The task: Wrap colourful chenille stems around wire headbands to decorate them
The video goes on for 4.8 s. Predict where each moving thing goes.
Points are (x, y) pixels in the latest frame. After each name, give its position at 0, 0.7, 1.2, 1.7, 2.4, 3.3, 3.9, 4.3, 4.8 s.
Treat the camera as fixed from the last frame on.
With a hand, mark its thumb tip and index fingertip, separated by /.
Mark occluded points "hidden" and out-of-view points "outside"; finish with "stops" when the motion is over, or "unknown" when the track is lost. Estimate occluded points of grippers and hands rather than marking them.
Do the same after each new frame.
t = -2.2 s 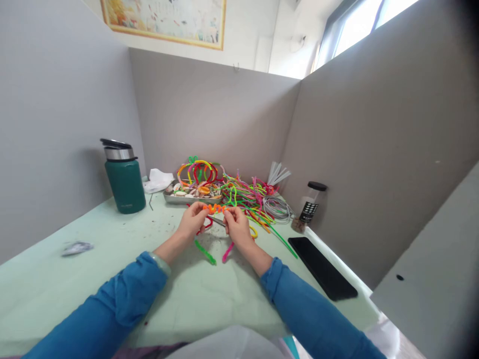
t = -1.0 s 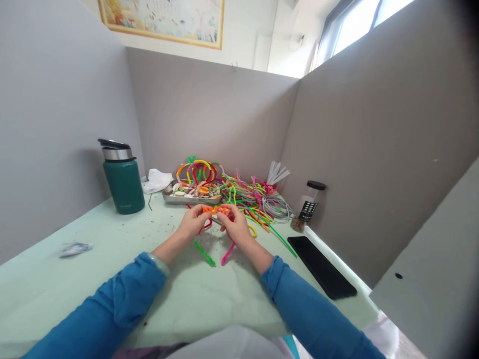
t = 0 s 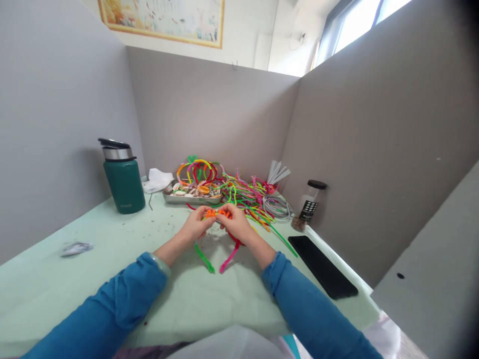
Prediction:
left hand: (220, 217)/(214, 213) (218, 215)/(213, 213) (217, 214)/(210, 213) (217, 214)/(210, 214) (218, 214)/(211, 214) (220, 216)/(214, 216) (220, 216)/(213, 216) (222, 215)/(216, 218) (223, 220)/(219, 225)
right hand: (218, 216)/(218, 214) (220, 215)/(222, 214) (223, 210)/(224, 214) (223, 213)/(225, 212) (220, 216)/(221, 210) (221, 217)/(221, 214) (223, 217)/(223, 214) (220, 221)/(219, 217) (225, 218)/(224, 222)

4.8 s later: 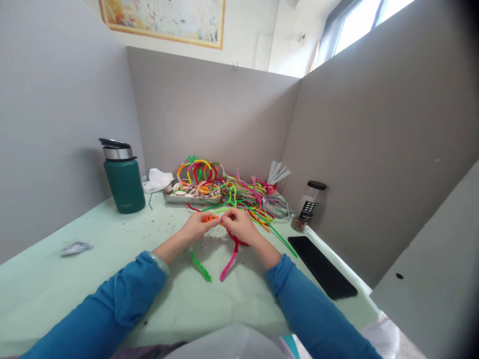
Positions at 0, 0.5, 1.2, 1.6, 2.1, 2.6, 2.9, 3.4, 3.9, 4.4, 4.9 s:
green and pink chenille headband with orange coil: (213, 217) (215, 216) (217, 214) (217, 214) (218, 212) (217, 211) (218, 211) (218, 211) (218, 211) (217, 200) (217, 197)
left hand: (223, 220)/(219, 225) (221, 216)/(216, 223) (219, 215)/(214, 216) (217, 216)/(215, 217) (217, 217)/(213, 214) (216, 213)/(210, 215) (218, 216)/(212, 214) (215, 213)/(208, 214) (211, 211)/(207, 213) (208, 205)/(207, 210) (206, 210)/(204, 213)
right hand: (224, 218)/(224, 222) (218, 222)/(222, 218) (224, 217)/(225, 216) (223, 217)/(224, 216) (227, 215)/(227, 214) (225, 216)/(225, 216) (227, 215)/(227, 215) (226, 216)/(226, 215) (224, 217)/(226, 214) (230, 209)/(228, 213) (230, 215)/(230, 212)

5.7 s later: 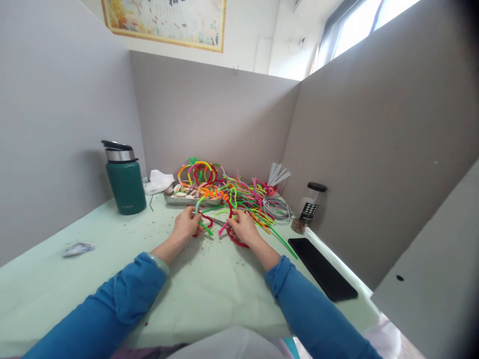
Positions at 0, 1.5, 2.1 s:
green and pink chenille headband with orange coil: (215, 194) (218, 187) (207, 171)
left hand: (202, 215)/(201, 212) (214, 219)/(211, 221) (194, 210)/(192, 208)
right hand: (229, 220)/(229, 216) (226, 214)/(228, 219) (215, 189)/(214, 191)

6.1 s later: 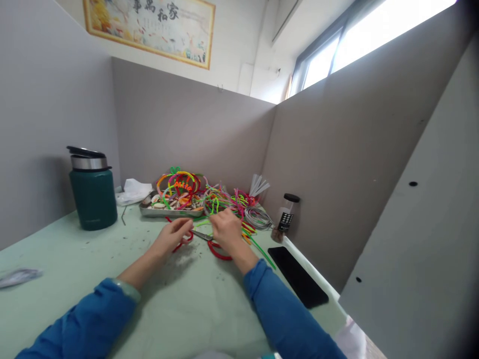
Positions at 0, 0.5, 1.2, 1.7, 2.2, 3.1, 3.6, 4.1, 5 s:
bare grey wire headband: (216, 199) (180, 240) (180, 266) (180, 272) (182, 271) (186, 265) (186, 264) (186, 264) (183, 261)
green chenille stem: (262, 251) (262, 251) (262, 251) (240, 244) (219, 237) (232, 247) stops
left hand: (193, 222)/(193, 223) (176, 218)/(176, 214) (189, 235)/(190, 234) (194, 243)/(197, 242) (196, 234)/(196, 235) (195, 231)/(195, 231) (195, 232)/(196, 234) (195, 232)/(196, 229) (191, 233)/(196, 230)
right hand: (214, 222)/(213, 225) (177, 264)/(182, 265) (224, 221)/(223, 219) (244, 212)/(244, 215) (207, 232)/(204, 235) (198, 233)/(199, 244) (198, 232)/(198, 240) (199, 232)/(195, 233) (197, 233)/(196, 241)

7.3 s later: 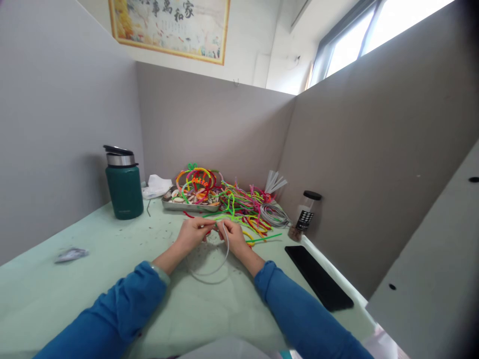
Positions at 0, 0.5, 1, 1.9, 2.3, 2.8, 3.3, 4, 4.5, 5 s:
bare grey wire headband: (207, 253) (207, 254) (206, 255) (203, 253) (204, 254) (202, 253) (202, 253) (197, 258) (199, 262) (201, 258)
green chenille stem: (250, 241) (249, 241) (249, 241) (249, 241) (249, 242) (249, 241) (251, 240) (252, 240) (254, 240) (250, 228)
left hand: (214, 226)/(216, 224) (217, 225)/(217, 224) (215, 223)/(214, 225) (214, 226)/(214, 225) (214, 225)/(214, 225) (212, 226)/(212, 224) (211, 227)/(212, 227) (212, 236)/(212, 242) (217, 235)/(213, 241) (215, 228)/(211, 235)
right hand: (218, 223)/(221, 234) (217, 225)/(218, 232) (215, 226)/(217, 234) (215, 231)/(216, 232) (217, 228)/(217, 231) (216, 230)/(216, 231) (218, 230)/(217, 232) (216, 233)/(214, 233) (217, 229)/(217, 231) (220, 222)/(218, 224)

